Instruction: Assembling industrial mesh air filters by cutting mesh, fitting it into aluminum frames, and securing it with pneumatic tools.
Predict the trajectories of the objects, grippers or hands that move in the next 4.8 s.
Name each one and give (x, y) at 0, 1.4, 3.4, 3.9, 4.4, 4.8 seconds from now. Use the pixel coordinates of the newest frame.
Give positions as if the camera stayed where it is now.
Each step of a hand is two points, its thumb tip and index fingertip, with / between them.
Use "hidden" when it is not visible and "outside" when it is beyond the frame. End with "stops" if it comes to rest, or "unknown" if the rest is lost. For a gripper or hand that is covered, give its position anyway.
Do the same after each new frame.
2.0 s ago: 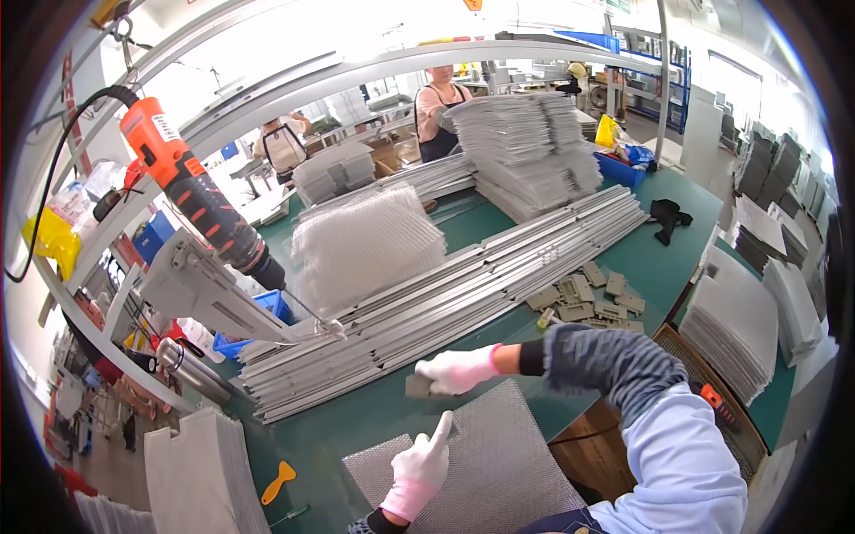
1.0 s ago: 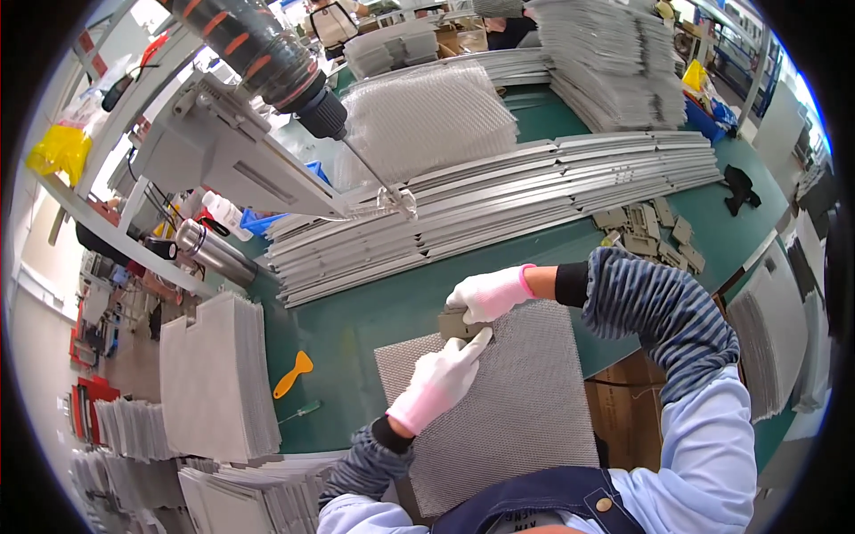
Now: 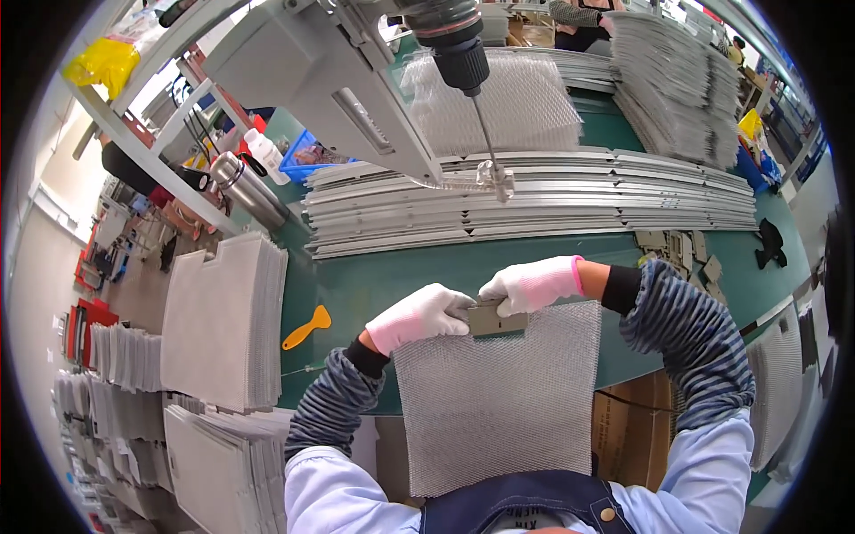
small green screwdriver: (309, 368) hidden (317, 368) (322, 341) (327, 314) (333, 295)
left hand: (470, 329)/(477, 311) (462, 327)/(469, 316) (335, 375)/(325, 373) (428, 359)/(453, 337) (394, 314)/(399, 294) (304, 287)/(310, 269)
right hand: (504, 312)/(487, 310) (503, 351)/(504, 339) (512, 343)/(500, 292) (513, 343)/(500, 293) (502, 340)/(490, 291) (494, 338)/(485, 292)

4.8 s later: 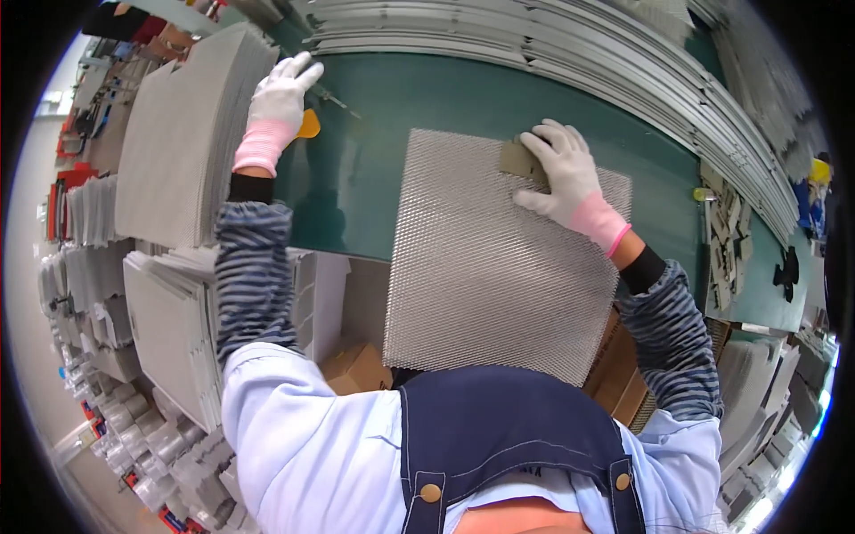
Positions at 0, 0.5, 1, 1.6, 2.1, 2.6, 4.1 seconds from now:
square metal mesh sheet: (497, 256) (497, 256) (497, 256) (497, 256) (510, 266) (519, 259) (469, 399)
gray plastic latch handle: (526, 162) (526, 162) (526, 162) (526, 162) (525, 167) (537, 175) (607, 334)
aluminum frame strip: hidden hidden hidden hidden hidden (721, 150) (332, 195)
small green screwdriver: (330, 97) hidden hidden (294, 125) stops
left hand: (295, 84)/(306, 63) (482, 199)/(519, 177) (446, 188)/(487, 169) (480, 178)/(479, 130) (394, 131)/(366, 100) (371, 125)/(390, 141) (402, 265)/(427, 208)
right hand: (522, 190)/(529, 133) (516, 202)/(525, 130) (514, 202)/(525, 134) (500, 200)/(519, 141) (507, 177)/(519, 152) (707, 160)/(705, 158) (507, 263)/(482, 196)

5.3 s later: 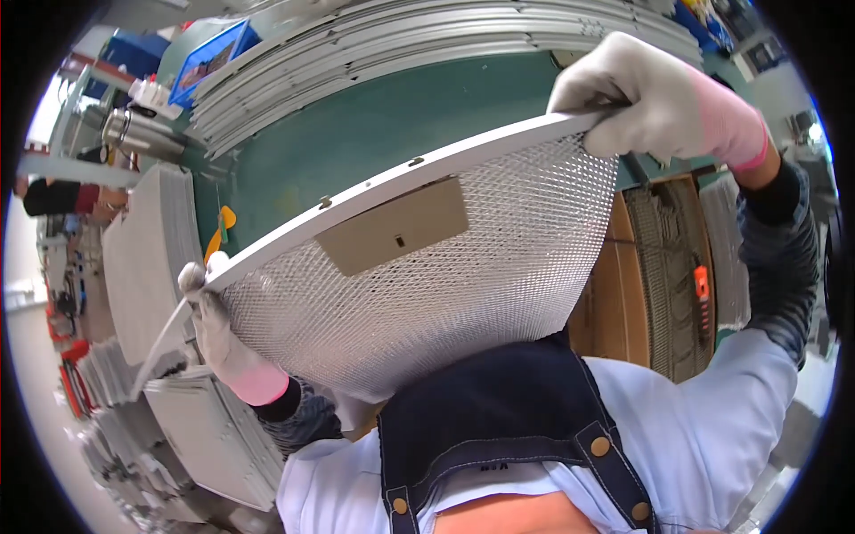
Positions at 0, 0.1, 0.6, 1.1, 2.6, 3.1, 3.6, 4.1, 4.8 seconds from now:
square metal mesh sheet: (427, 280) (432, 281) (435, 293) (425, 302) (422, 258) (445, 256) (433, 202) hidden hidden
gray plastic latch handle: (394, 227) (401, 233) (417, 243) (397, 234) (397, 165) (411, 164) (381, 79) hidden hidden
aluminum frame strip: (374, 187) (379, 193) (395, 200) (378, 198) (377, 145) (407, 144) (373, 38) hidden hidden
left hand: (199, 305)/(204, 272) (197, 305)/(197, 280) (201, 293)/(201, 252) (208, 284)/(213, 254) (322, 291)/(335, 287) (324, 276)/(340, 264) (304, 293)/(314, 283) (109, 256)/(115, 206) (133, 251)/(147, 203)
right hand: (609, 148)/(563, 132) (613, 156)/(584, 151) (580, 199)/(475, 139) (580, 165)/(529, 125) (400, 153)/(397, 148) (540, 227)/(533, 220) (567, 254)/(549, 247) unknown

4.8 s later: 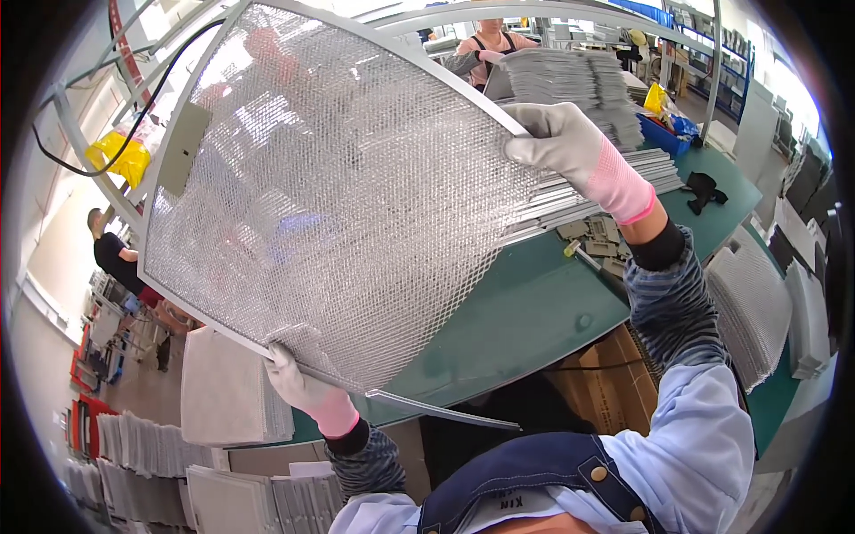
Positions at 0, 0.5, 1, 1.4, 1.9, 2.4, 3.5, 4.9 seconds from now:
square metal mesh sheet: (327, 200) (333, 203) (381, 269) (518, 366) (514, 365) (509, 368) (429, 372) (469, 381)
gray plastic latch handle: (183, 148) (183, 166) (469, 109) (621, 329) (600, 332) (585, 339) (470, 445) (500, 452)
aluminum frame strip: (166, 140) (165, 160) (494, 91) (632, 326) (610, 331) (598, 341) (472, 448) (484, 302)
left hand: (266, 349)/(279, 323) (288, 355)/(268, 339) (250, 296)/(250, 268) (479, 295)/(475, 281) (433, 326)/(440, 293) (407, 322)/(402, 300) (309, 367)/(309, 376) (446, 338)/(437, 334)
right hand: (503, 144)/(492, 135) (486, 167)/(491, 144) (512, 362)/(496, 346) (503, 295)/(490, 267) (453, 310)/(464, 313) (458, 330)/(445, 304) (531, 285)/(515, 280) (520, 304)/(523, 257)

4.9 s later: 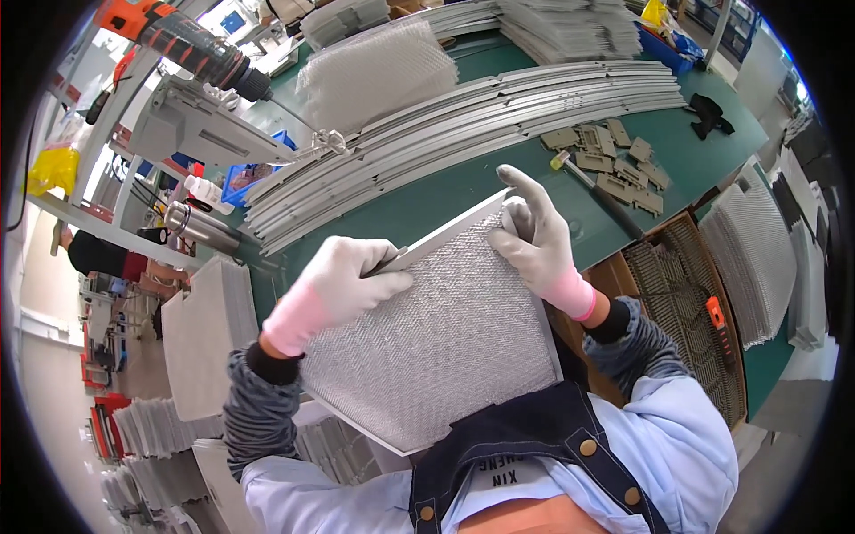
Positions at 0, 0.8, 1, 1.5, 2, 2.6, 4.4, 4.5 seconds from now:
square metal mesh sheet: (434, 334) (444, 330) (438, 332) (440, 339) (452, 300) (334, 236) (281, 230) (286, 218)
gray plastic latch handle: (473, 418) (472, 406) (466, 408) (468, 413) (474, 394) hidden (231, 253) (236, 241)
aluminum frame strip: (448, 235) (448, 237) (441, 236) (438, 250) (475, 404) (306, 171) (215, 252) (218, 238)
yellow-faced hammer: (584, 180) (584, 180) (584, 180) (584, 180) (584, 180) (584, 180) (369, 52) (376, 24)
left hand: (403, 284)/(393, 278) (426, 264)/(414, 263) (412, 264)/(403, 268) (425, 281)/(411, 273) (389, 392)/(391, 394) (298, 198)/(259, 171) (398, 142)/(365, 145) (404, 139)/(369, 142)
right hand: (494, 235)/(496, 176) (498, 216)/(490, 194) (488, 214)/(475, 193) (490, 253)/(481, 221) (553, 173)/(532, 172) (424, 148)/(423, 151) (389, 57)/(347, 45) (376, 53)/(336, 38)

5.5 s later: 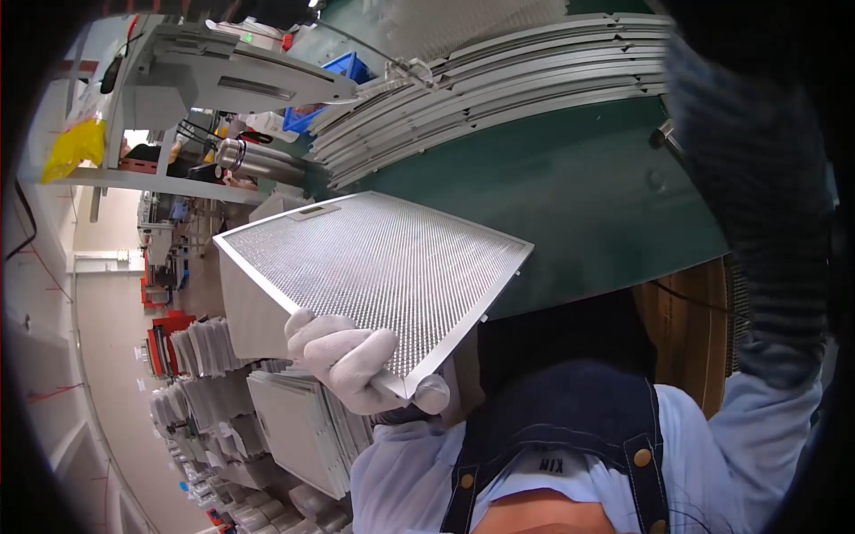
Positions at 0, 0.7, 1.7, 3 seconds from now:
square metal mesh sheet: (381, 274) (376, 195) (390, 173) (481, 313)
gray plastic latch handle: (310, 212) (318, 203) (328, 184) (454, 220)
aluminum frame strip: (297, 208) (298, 201) (319, 187) (444, 209)
left hand: (495, 420)/(444, 330) (573, 190)/(533, 147) (598, 190)/(560, 167) (419, 401)/(435, 405)

